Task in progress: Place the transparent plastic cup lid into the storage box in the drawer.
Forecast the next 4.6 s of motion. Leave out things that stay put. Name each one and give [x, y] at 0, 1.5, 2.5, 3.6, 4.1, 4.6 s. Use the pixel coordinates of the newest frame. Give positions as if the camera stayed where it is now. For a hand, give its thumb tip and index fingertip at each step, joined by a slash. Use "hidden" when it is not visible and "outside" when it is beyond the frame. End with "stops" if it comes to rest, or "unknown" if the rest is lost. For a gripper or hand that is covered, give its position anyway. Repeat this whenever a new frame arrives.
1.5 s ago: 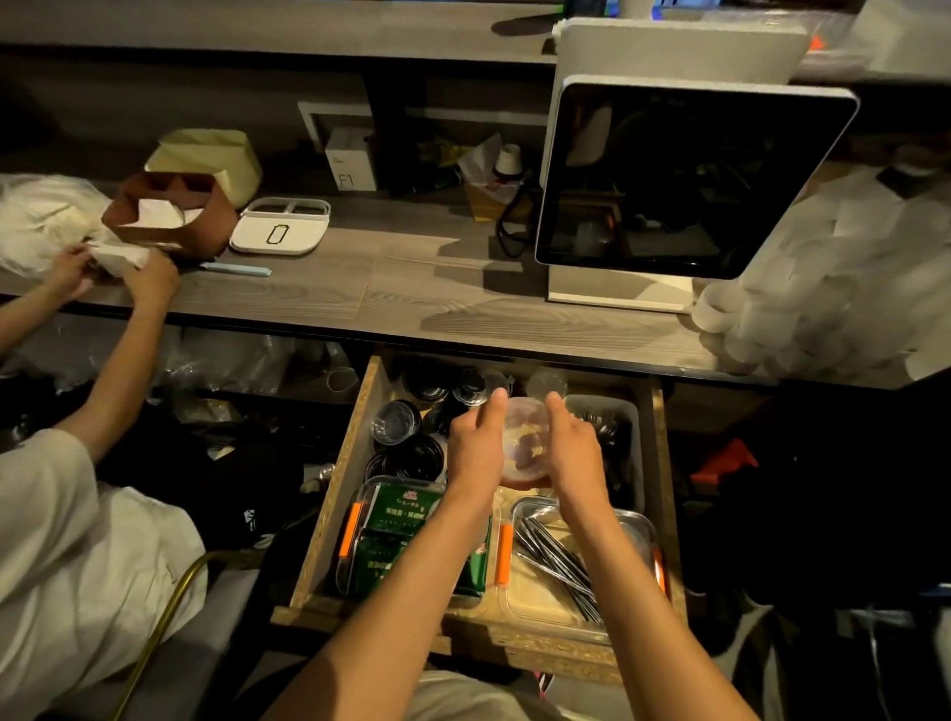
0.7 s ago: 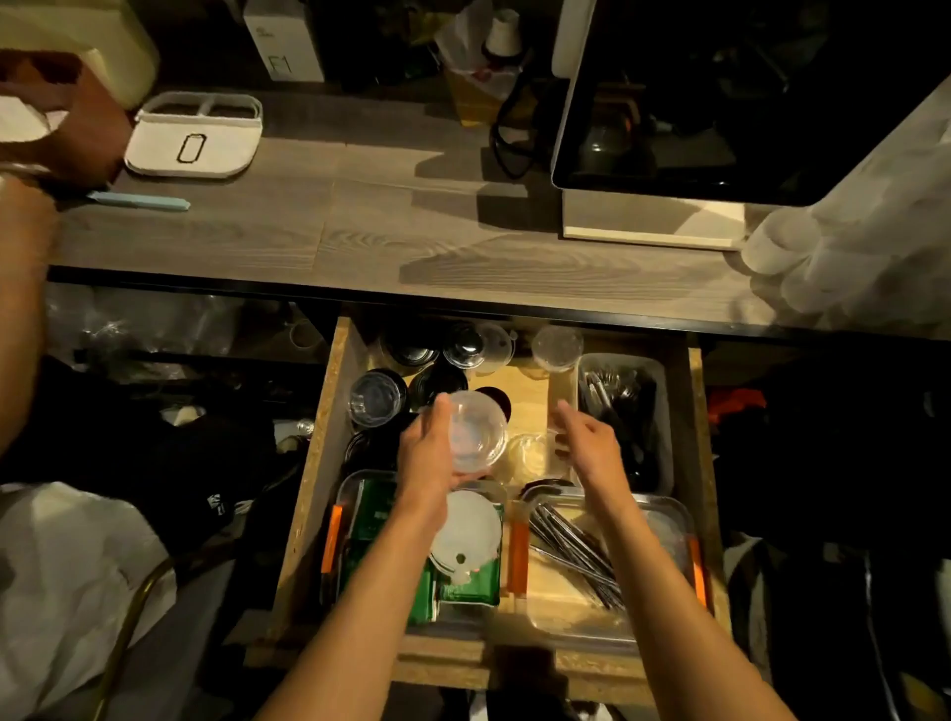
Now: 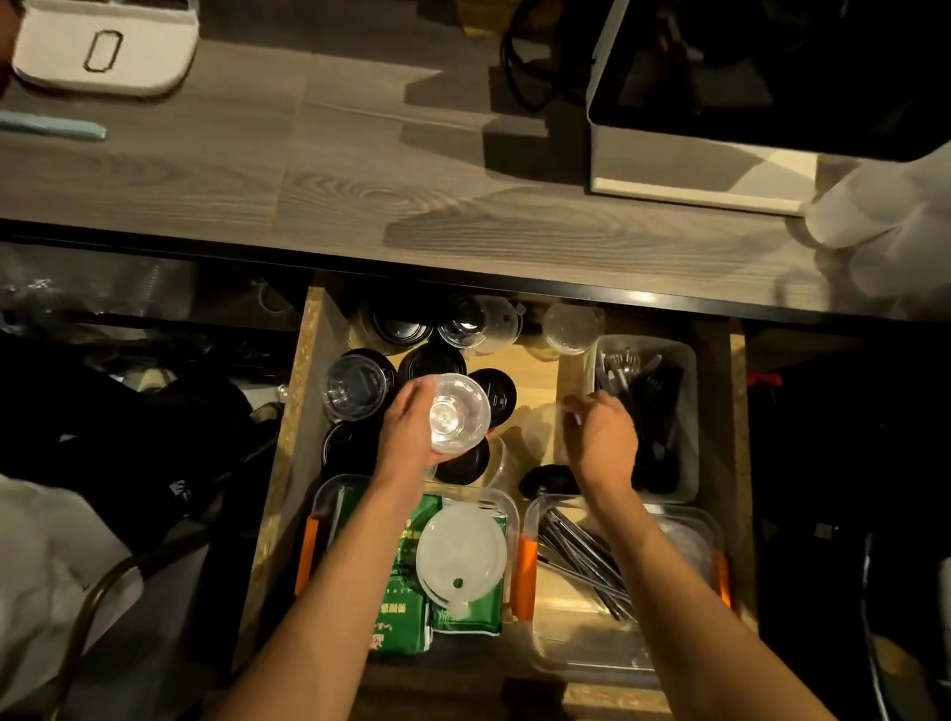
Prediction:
stack of clear plastic lids: [453, 413] [436, 422] [377, 438] [328, 436] stops
clear plastic cup lid: [550, 431] [487, 408] [405, 421] hidden hidden hidden
clear plastic cup lid: hidden hidden hidden [424, 426] [395, 430] [412, 405]
left hand: [431, 378]/[443, 376] [416, 394]/[422, 388] [334, 396]/[370, 401] [293, 404]/[312, 397] [295, 401]/[308, 394] [299, 405]/[316, 401]
right hand: [569, 416]/[568, 402] [504, 384]/[478, 400] [422, 402]/[413, 364] [431, 399]/[420, 426] [374, 400]/[374, 430] [410, 402]/[405, 403]

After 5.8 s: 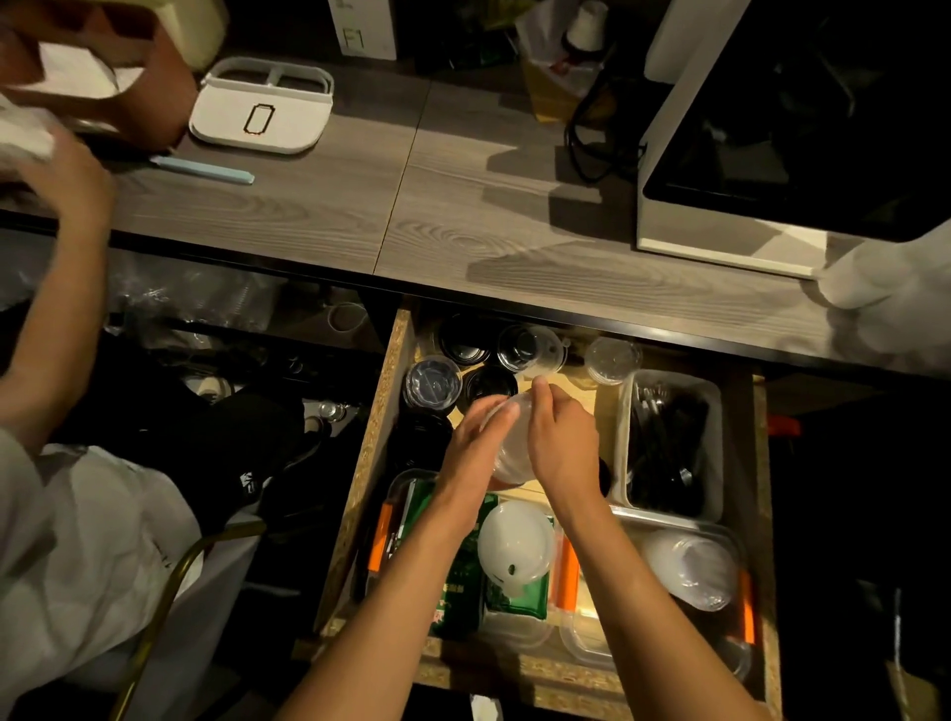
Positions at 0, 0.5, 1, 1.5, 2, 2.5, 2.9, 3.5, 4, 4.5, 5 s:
stack of clear plastic lids: [514, 440] [481, 444] [433, 438] [425, 443] [465, 423] [579, 461] [695, 543] [703, 625] [636, 625] [618, 613] [605, 611]
clear plastic cup lid: hidden hidden [486, 455] [492, 457] [528, 391] [601, 473] [760, 586] hidden hidden hidden hidden
left hand: [514, 400]/[518, 394] [457, 411]/[467, 400] [413, 392]/[419, 399] [402, 403]/[409, 403] [443, 382]/[452, 382] [566, 404]/[570, 423] [730, 527]/[721, 512] [718, 617]/[716, 597] [639, 597]/[637, 592] [617, 593]/[628, 609] [620, 533]/[633, 527]
right hand: [542, 375]/[522, 407] [481, 390]/[475, 424] [509, 397]/[492, 416] [513, 446]/[508, 453] [566, 387]/[558, 376] [630, 438]/[623, 425] [757, 523]/[745, 485] [768, 598]/[738, 637] [687, 600]/[641, 613] [655, 582]/[629, 593] [687, 549]/[657, 551]

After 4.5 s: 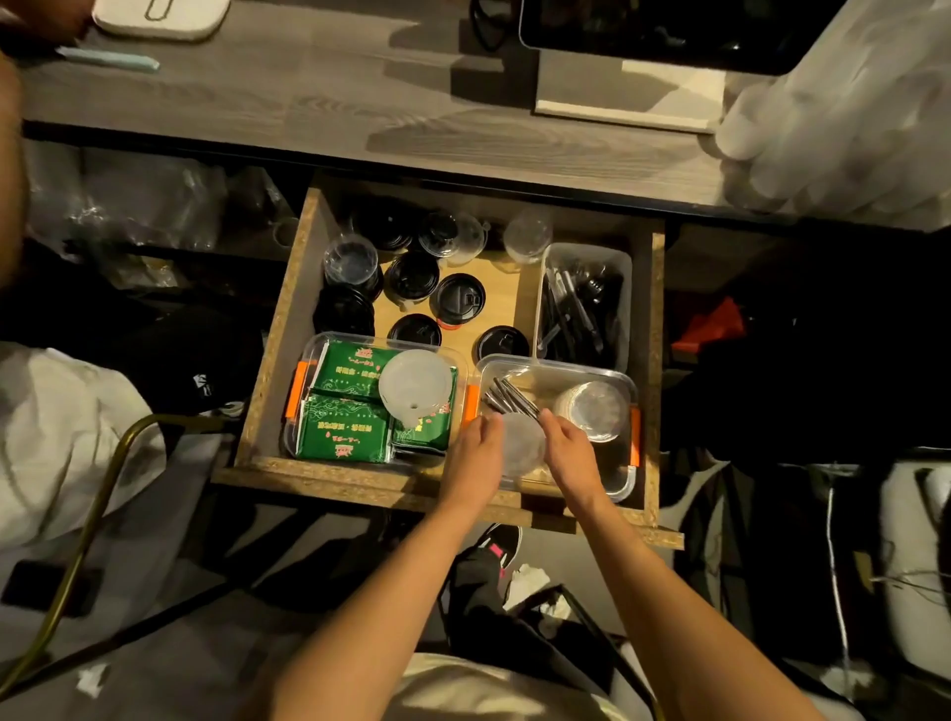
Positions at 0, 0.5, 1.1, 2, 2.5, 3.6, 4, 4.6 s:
clear plastic cup lid: [351, 260] [351, 260] [351, 260] [397, 240] [441, 267] [442, 268] [462, 253] [510, 296]
clear plastic cup lid: [528, 238] [528, 238] [528, 238] [528, 238] [528, 238] [467, 245] [481, 245] [524, 282]
left hand: [496, 408]/[511, 427] [473, 329]/[491, 329] [348, 248]/[354, 243] [371, 197]/[389, 210] [428, 227]/[446, 243] [411, 224]/[439, 233] [458, 192]/[464, 220] [492, 234]/[518, 258]
right hand: [540, 407]/[523, 425] [534, 340]/[509, 347] [403, 266]/[398, 267] [414, 236]/[399, 241] [493, 249]/[480, 263] [480, 253]/[463, 266] [489, 255]/[481, 295] [542, 258]/[549, 234]

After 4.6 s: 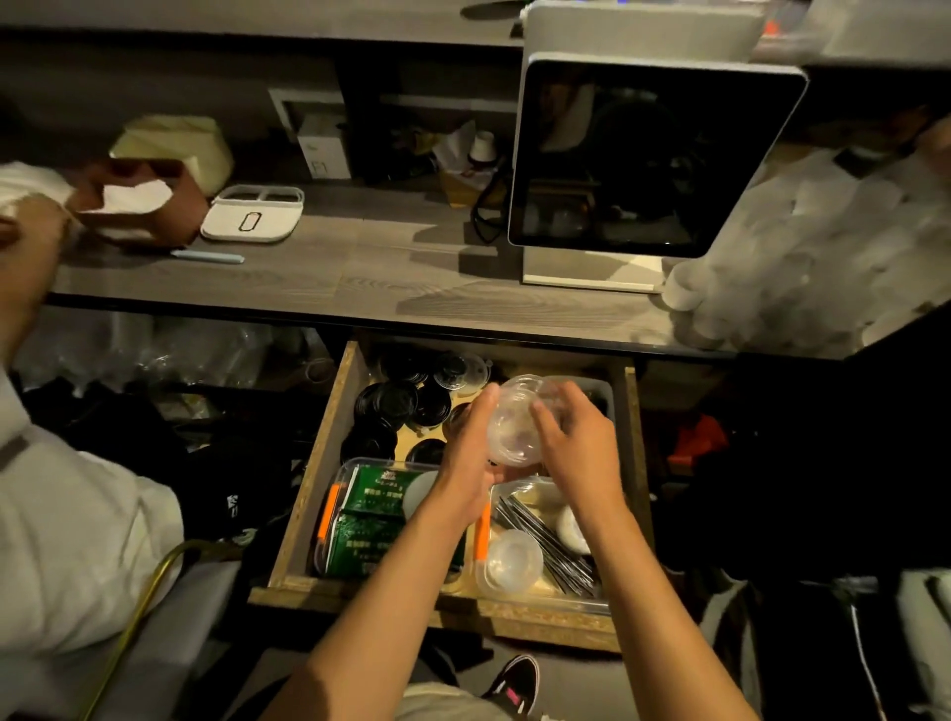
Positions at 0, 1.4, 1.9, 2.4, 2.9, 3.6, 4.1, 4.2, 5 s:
clear plastic cup lid: [513, 427] [528, 447] [444, 414] [388, 386] [394, 399] [401, 396] [388, 408] [382, 405] [360, 396]
clear plastic cup lid: [455, 370] [455, 370] [455, 370] [455, 370] [443, 394] [423, 400] hidden hidden hidden
frosted lid with tab: [473, 375] [473, 375] [473, 375] [473, 375] [476, 385] [500, 398] stops
left hand: [498, 386]/[517, 399] [515, 396]/[531, 403] [426, 390]/[453, 400] [375, 370]/[382, 380] [381, 382]/[388, 394] [389, 383]/[406, 385] [374, 390]/[406, 394] [372, 386]/[399, 388] [348, 395]/[355, 393]
right hand: [535, 400]/[538, 382] [543, 393]/[525, 412] [474, 366]/[442, 408] [441, 379]/[469, 366] [428, 399]/[441, 376] [414, 383]/[415, 367] [404, 372]/[401, 394] [395, 377]/[397, 399] [377, 364]/[385, 374]

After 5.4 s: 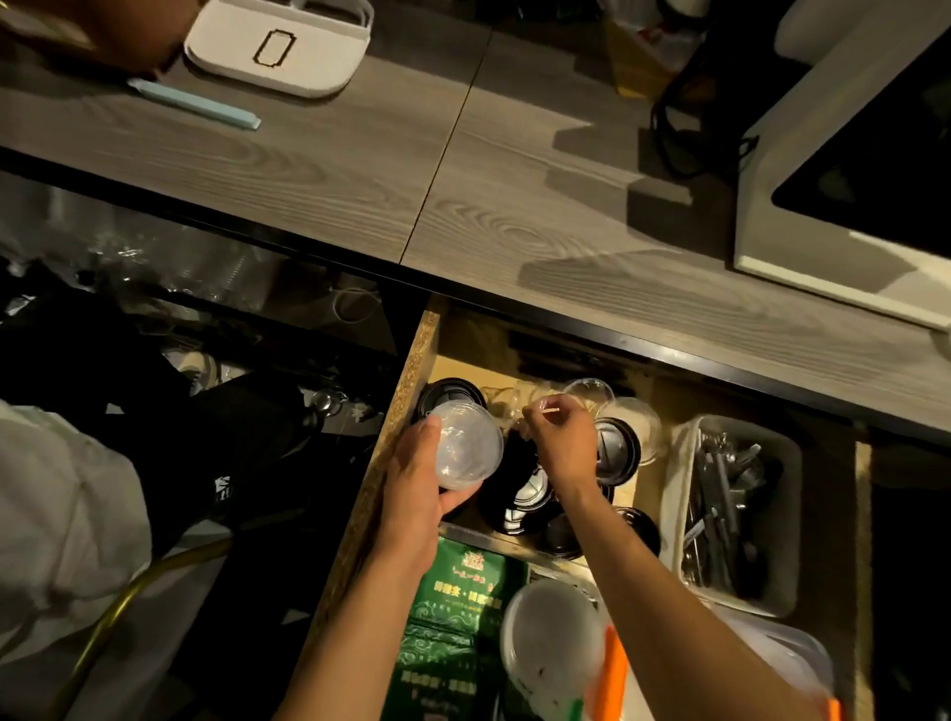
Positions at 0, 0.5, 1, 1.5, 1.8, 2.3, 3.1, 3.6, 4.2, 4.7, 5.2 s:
clear plastic cup lid: [462, 444] [524, 472] [625, 561] [720, 662] [713, 708] [689, 673] [710, 691] [679, 656] [705, 671] stops
clear plastic cup lid: [523, 407] [555, 480] [678, 600] hidden hidden hidden hidden hidden hidden hidden hidden
clear plastic cup lid: [587, 401] [587, 401] [587, 401] [587, 401] [587, 401] [587, 401] [587, 401] [587, 401] [587, 401] [580, 395] [602, 430]
left hand: [435, 416]/[439, 411] [503, 443]/[520, 445] [657, 558]/[638, 533] [791, 673]/[743, 648] [760, 719]/outside [702, 681]/[728, 678] [757, 675]/[757, 686] [709, 655]/[733, 678] [621, 485]/[633, 474] [541, 377]/[532, 392] [592, 381]/[608, 400]
right hand: [531, 408]/[529, 412] [550, 505]/[536, 482] [687, 649]/[656, 628] [833, 664]/[757, 666] [808, 711]/outside [776, 695]/[733, 698] [809, 684]/[736, 705] [768, 648]/[725, 628] [693, 508]/[670, 497] [591, 399]/[605, 389] [622, 404]/[603, 407]

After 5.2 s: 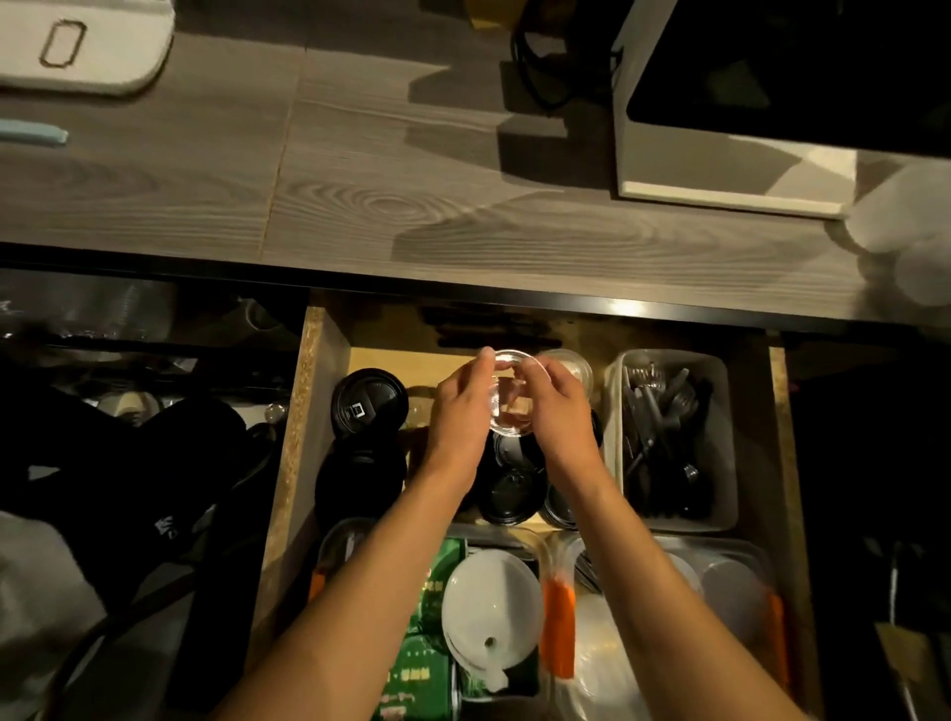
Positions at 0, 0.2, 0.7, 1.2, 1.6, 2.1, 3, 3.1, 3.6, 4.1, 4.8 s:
clear plastic cup lid: [513, 392] [559, 453] [670, 589] [650, 583] [645, 586] [652, 595] stops
white lids with sip hole: [492, 610] [492, 610] [492, 610] [492, 610] [492, 610] [494, 611] [447, 413] [443, 413] [456, 421] [567, 532] outside
frosted lid with tab: [569, 373] [569, 373] [569, 373] [569, 373] [569, 373] [569, 373] [551, 378] [547, 381] [554, 364] [647, 478] outside
left hand: [487, 346]/[511, 361] [534, 398]/[559, 417] [626, 559]/[636, 560] [639, 597]/[632, 562] [639, 584]/[628, 551] [452, 564]/[454, 548] [412, 394]/[427, 372] [410, 391]/[424, 372] [413, 398]/[431, 373] [527, 485]/[541, 466] outside/[895, 680]
right hand: [525, 362]/[505, 370] [586, 414]/[557, 420] [719, 576]/[702, 558] [694, 583]/[676, 558] [700, 562]/[683, 531] [518, 583]/[509, 552] [554, 379]/[569, 351] [544, 387]/[563, 361] [582, 364]/[581, 355] [695, 491]/[697, 483] outside/[950, 629]

